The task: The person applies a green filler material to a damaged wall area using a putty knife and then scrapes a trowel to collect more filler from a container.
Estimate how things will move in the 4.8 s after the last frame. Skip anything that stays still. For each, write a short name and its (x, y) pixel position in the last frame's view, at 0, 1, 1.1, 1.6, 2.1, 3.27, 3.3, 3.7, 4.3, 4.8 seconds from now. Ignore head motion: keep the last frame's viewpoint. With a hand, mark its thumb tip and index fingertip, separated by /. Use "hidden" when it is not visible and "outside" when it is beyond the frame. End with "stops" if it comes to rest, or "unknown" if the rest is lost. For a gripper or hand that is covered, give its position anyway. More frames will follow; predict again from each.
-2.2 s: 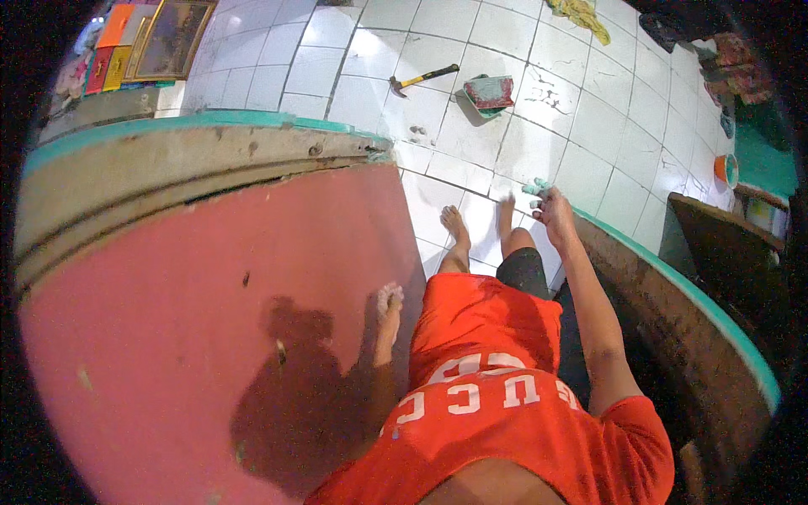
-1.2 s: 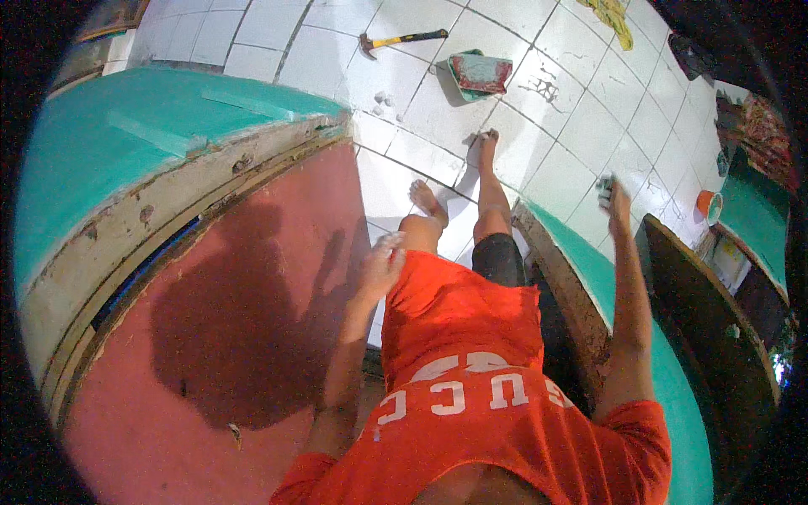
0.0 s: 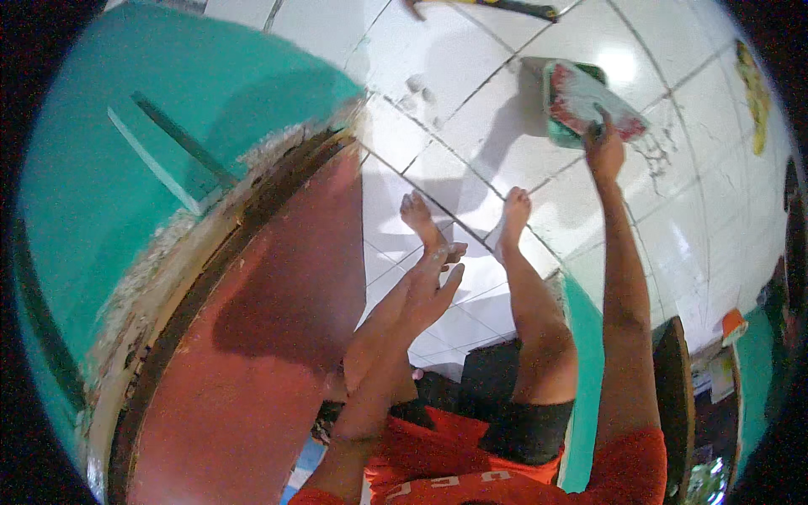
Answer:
red plastic lid smeared with filler: (591, 104) (590, 81) (588, 79) (589, 85) (579, 90) (619, 140) (627, 148) (610, 156) stops
left hand: (456, 269)/(459, 253) (327, 275)/(317, 249) (330, 290)/(318, 266) (325, 304)/(316, 280) (351, 226)/(355, 206) (366, 205)/(369, 183) (368, 203)/(372, 182) (415, 193)/(419, 175) (392, 202)/(394, 187) (379, 207)/(380, 194)
right hand: (585, 132)/(597, 113) (592, 91)/(591, 76) (586, 86)/(592, 77) (563, 113)/(576, 105) (610, 102)/(626, 93) (617, 161)/(641, 150) (613, 161)/(640, 149) (615, 124)/(614, 99) (452, 87)/(457, 72) (462, 79)/(466, 73)

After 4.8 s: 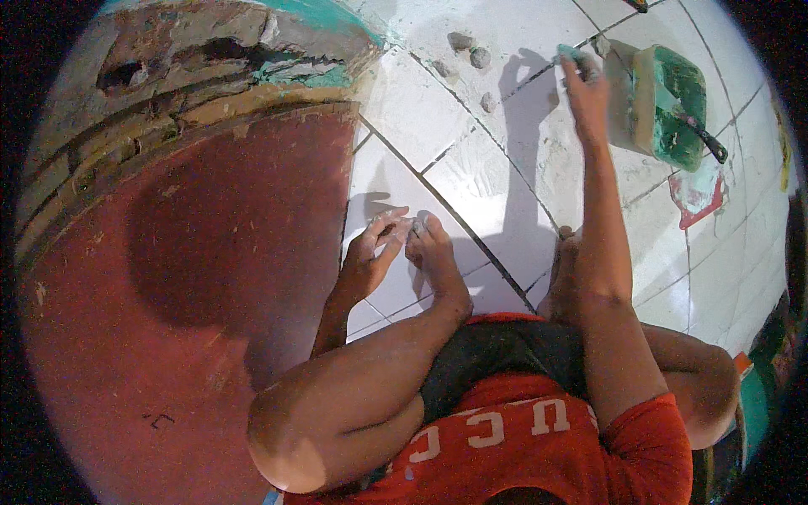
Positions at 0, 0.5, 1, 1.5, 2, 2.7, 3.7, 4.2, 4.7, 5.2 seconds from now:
angular grey stone: (602, 45) (602, 45) (606, 50) (550, 71) (530, 72) stops
small grey stone: (487, 102) (487, 102) (487, 102) (487, 102) (498, 94) (334, 84) (319, 90) hidden hidden hidden
right hand: (563, 59)/(563, 55) (726, 81)/(726, 76) (607, 58)/(608, 34) (532, 76)/(540, 59) (497, 116)/(502, 87) (321, 97)/(323, 74) (304, 114)/(316, 105) (316, 120)/(306, 107) (313, 114)/(308, 100) (293, 107)/(294, 103)

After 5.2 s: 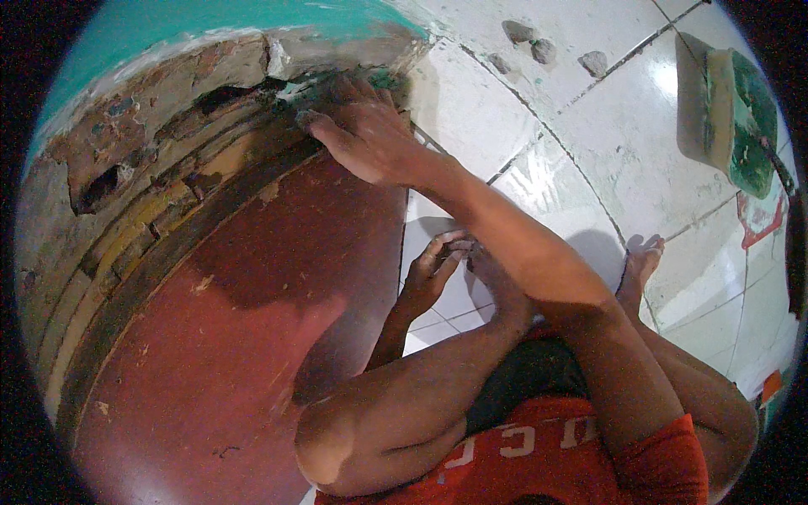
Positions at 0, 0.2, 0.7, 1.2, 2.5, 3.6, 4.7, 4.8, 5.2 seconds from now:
flat grey stone: (500, 63) (500, 63) (500, 63) (500, 63) (500, 63) (545, 48) (341, 89) (338, 84) (309, 71)
right hand: (315, 124)/(318, 115) (306, 130)/(305, 124) (317, 142)/(329, 154) (332, 140)/(338, 89) (314, 133)/(325, 91) (557, 52)/(575, 32) (361, 103)/(360, 82) (361, 98)/(362, 81) (330, 81)/(340, 75)

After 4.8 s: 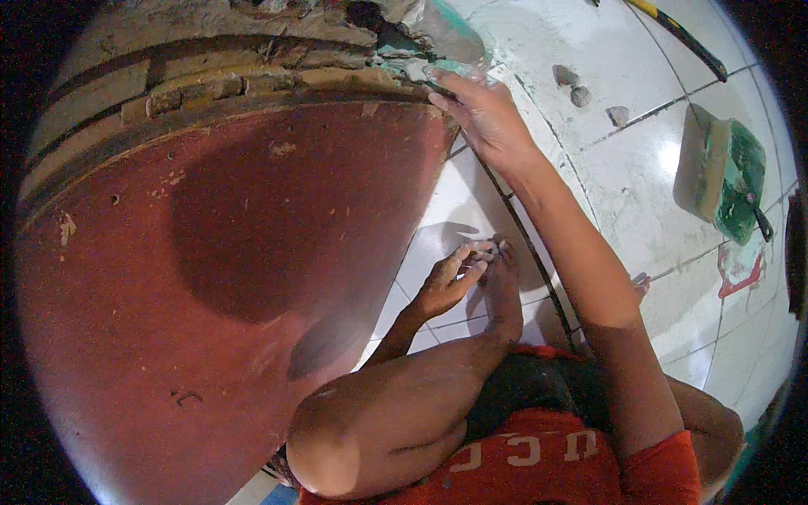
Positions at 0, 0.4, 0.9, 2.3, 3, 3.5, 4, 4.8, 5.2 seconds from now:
flat grey stone: (418, 72) (398, 52) (410, 51) hidden hidden hidden hidden hidden hidden
right hand: (433, 91)/(434, 78) (411, 68)/(417, 66) (406, 61)/(403, 61) (401, 104)/(418, 70) (387, 112)/(405, 107) (396, 104)/(416, 72) (381, 108)/(402, 77) (379, 107)/(411, 107) (382, 102)/(406, 83)

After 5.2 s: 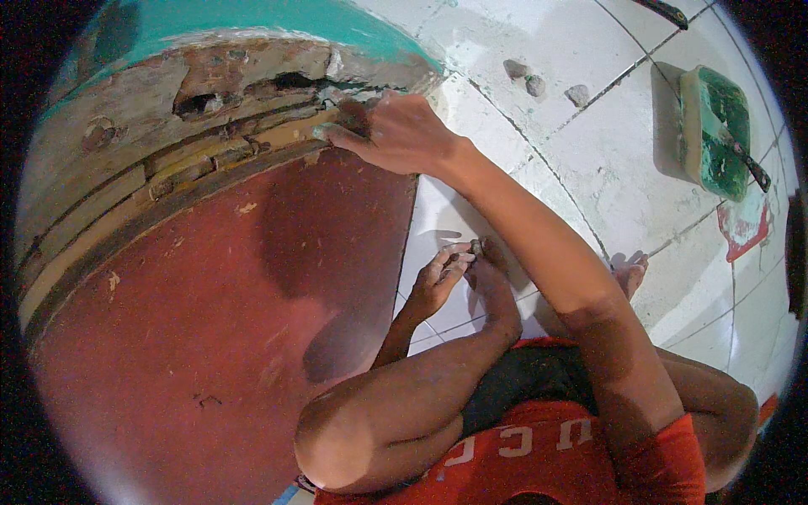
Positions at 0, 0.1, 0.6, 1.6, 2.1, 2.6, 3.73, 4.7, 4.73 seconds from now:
black-handled putty knife: (747, 162) (747, 162) (747, 162) (747, 162) (726, 152) (736, 150) (748, 182) (764, 166) (764, 166)
left hand: (461, 264)/(466, 249) (460, 264)/(466, 250) (460, 265)/(465, 250) (462, 260)/(466, 246) (451, 267)/(453, 252) (421, 271)/(425, 248) (655, 257)/(658, 236) (529, 196)/(526, 167) (527, 195)/(524, 166)
right hand: (336, 138)/(359, 115) (335, 140)/(358, 110) (343, 140)/(364, 122) (604, 69)/(613, 50) (732, 168)/(731, 156) (726, 145)/(726, 130) (731, 176)/(734, 152) (644, 97)/(634, 70) (675, 99)/(668, 73)

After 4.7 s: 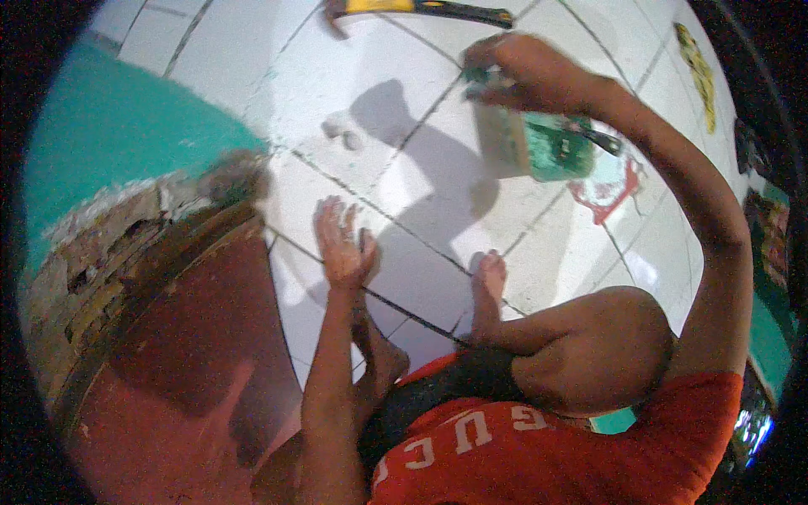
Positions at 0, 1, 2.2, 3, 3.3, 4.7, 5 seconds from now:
plastic tub of green filler: (550, 136) (570, 123) (552, 159) (528, 184) (529, 195) (467, 176) (474, 186)
black-handled putty knife: (586, 133) (598, 136) (564, 158) (544, 169) (533, 168) (495, 178) (506, 168)
left hand: (367, 231)/(356, 206) (547, 179)/(515, 113) (510, 201)/(496, 145) (472, 191)/(459, 175) (472, 184)/(460, 169) (413, 194)/(405, 175) (423, 212)/(417, 188)
right hand: (488, 99)/(478, 75) (602, 138)/(602, 132) (568, 150)/(567, 144) (542, 167)/(540, 158) (527, 169)/(522, 157) (509, 178)/(500, 164) (519, 168)/(508, 155)

